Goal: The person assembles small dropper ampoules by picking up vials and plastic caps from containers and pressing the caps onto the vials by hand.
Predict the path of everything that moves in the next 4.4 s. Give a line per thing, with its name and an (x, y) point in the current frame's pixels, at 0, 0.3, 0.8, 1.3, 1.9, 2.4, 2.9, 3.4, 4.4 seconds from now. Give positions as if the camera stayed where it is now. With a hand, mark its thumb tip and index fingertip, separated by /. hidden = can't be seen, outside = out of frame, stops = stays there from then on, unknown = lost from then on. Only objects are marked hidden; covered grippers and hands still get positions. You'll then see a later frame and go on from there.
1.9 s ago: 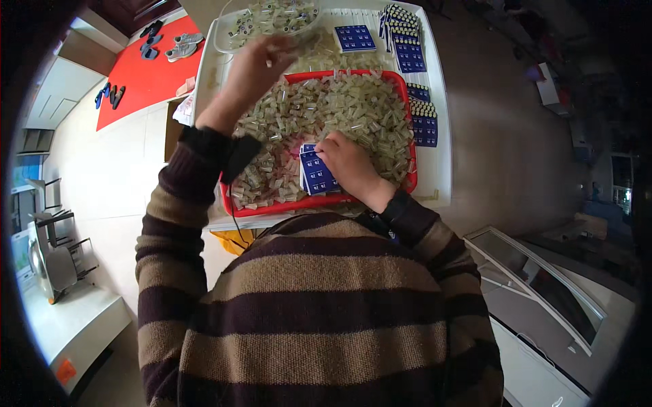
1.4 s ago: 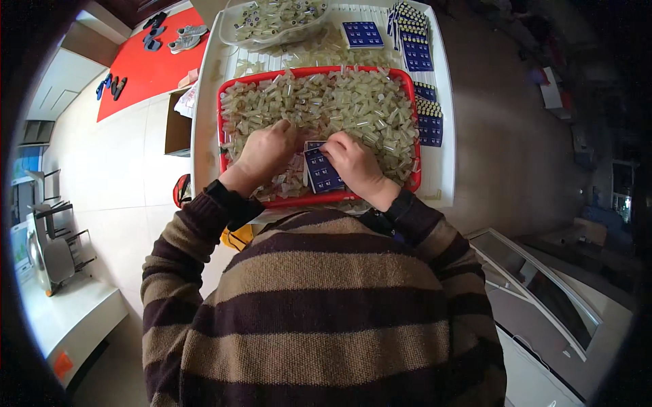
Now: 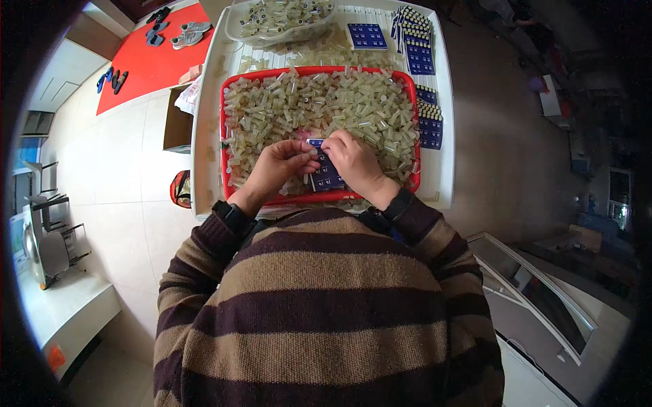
left hand: (307, 154)/(312, 149) (305, 155)/(311, 151) (307, 156)/(312, 151) (295, 16)/(302, 18) (294, 141)/(289, 138) (307, 155)/(308, 150) (307, 155)/(308, 152) (307, 156)/(308, 151) (296, 133)/(298, 125)

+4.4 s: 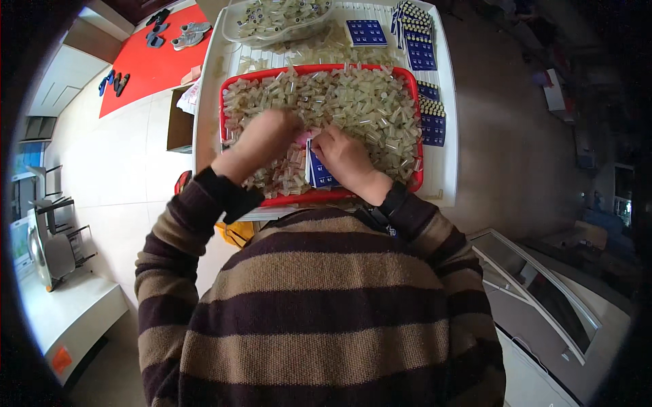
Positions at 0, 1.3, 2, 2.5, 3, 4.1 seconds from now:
blue sticker sheet: (323, 169) (326, 168) (326, 163) (336, 161) (431, 134) (432, 133)
small clear vial: hidden (309, 147) (305, 97) stops
left hand: (296, 134)/(297, 126) (305, 157)/(309, 151) (296, 124)/(301, 116) (306, 75)/(308, 64) (312, 159)/(315, 135) (310, 153)/(311, 144)
right hand: (318, 149)/(320, 142) (316, 147)/(315, 145) (327, 146)/(328, 138) (345, 145)/(345, 137) (435, 115)/(434, 110) (338, 150)/(334, 138)

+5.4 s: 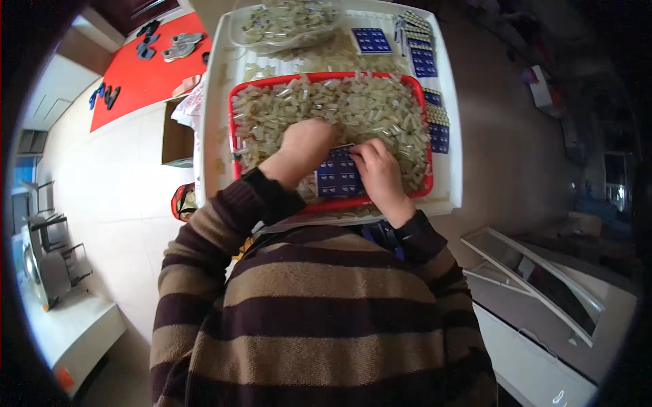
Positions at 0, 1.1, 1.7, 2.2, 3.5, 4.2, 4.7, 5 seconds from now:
left hand: (322, 141)/(320, 144) (345, 160)/(347, 158) (335, 151)/(338, 154) (333, 150)/(337, 155) (301, 22)/(308, 24) (329, 144)/(331, 138) (338, 160)/(338, 150) (331, 147)/(333, 138)

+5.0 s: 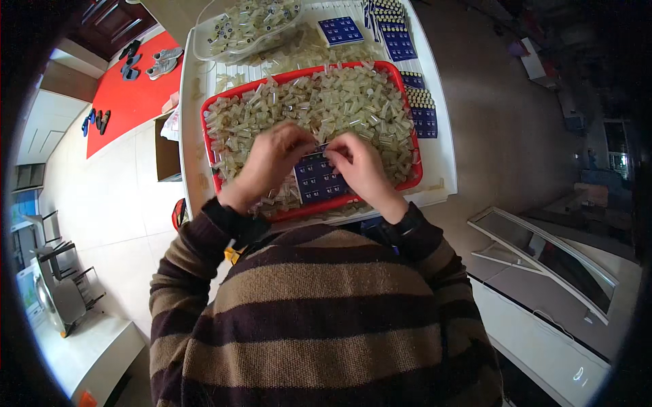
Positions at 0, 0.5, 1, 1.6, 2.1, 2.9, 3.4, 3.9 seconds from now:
left hand: (306, 146)/(307, 136) (283, 91)/(287, 83) (297, 151)/(298, 148) (306, 169)/(304, 163) (308, 165)/(307, 159) stops
right hand: (328, 153)/(328, 145) (318, 162)/(320, 154) (321, 161)/(323, 154) (324, 160)/(328, 154) (326, 160)/(327, 154) (318, 157)/(321, 154) stops

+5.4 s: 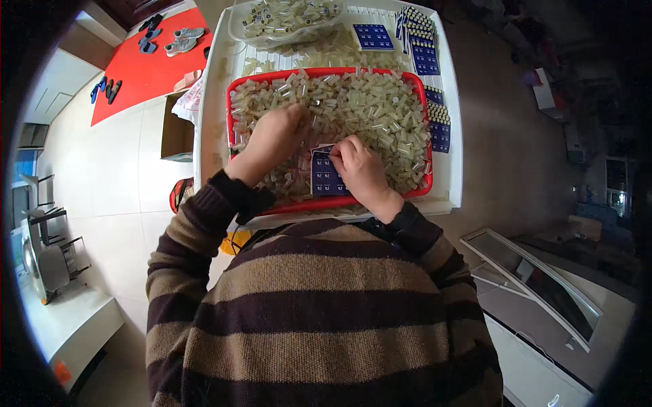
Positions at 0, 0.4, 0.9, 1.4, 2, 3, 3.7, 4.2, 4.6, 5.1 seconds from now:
small clear vial: hidden hidden hidden hidden hidden (304, 137) (322, 153) (321, 147) (287, 66) hidden
left hand: (306, 126)/(303, 116) (319, 151)/(322, 149) (320, 154)/(326, 150) (320, 154)/(324, 151) (310, 102)/(315, 90) (304, 142)/(303, 136) (316, 159)/(320, 150) (316, 155)/(322, 150) (297, 73)/(304, 66) (299, 124)/(305, 119)
right hand: (335, 156)/(339, 152) (337, 155)/(338, 149) (335, 149)/(334, 147) (334, 150)/(336, 146) (325, 157)/(329, 151) (333, 161)/(330, 155) (327, 151)/(326, 152) (328, 151)/(329, 146) (319, 160)/(318, 145) (326, 150)/(327, 144)

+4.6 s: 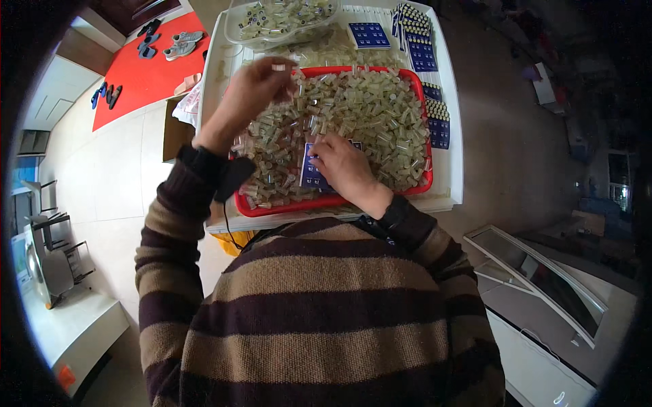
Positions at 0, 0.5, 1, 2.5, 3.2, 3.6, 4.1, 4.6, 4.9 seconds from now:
blue sticker sheet: (317, 168) (326, 172) (330, 170) (334, 170) (334, 170) (334, 170) (334, 170) (351, 153) (419, 140)
left hand: (289, 73)/(297, 66) (294, 124)/(300, 119) (291, 138)/(295, 133) (303, 139)/(308, 131) (301, 134)/(313, 129) (306, 137)/(316, 132) (281, 45)/(283, 36) (321, 140)/(323, 131) (325, 163)/(330, 143)
right hand: (315, 160)/(314, 145) (322, 150)/(323, 143) (329, 152)/(330, 148) (335, 142)/(334, 141) (327, 139)/(325, 137) (329, 140)/(327, 138) (335, 156)/(335, 146) (360, 132)/(359, 124) (426, 116)/(423, 109)

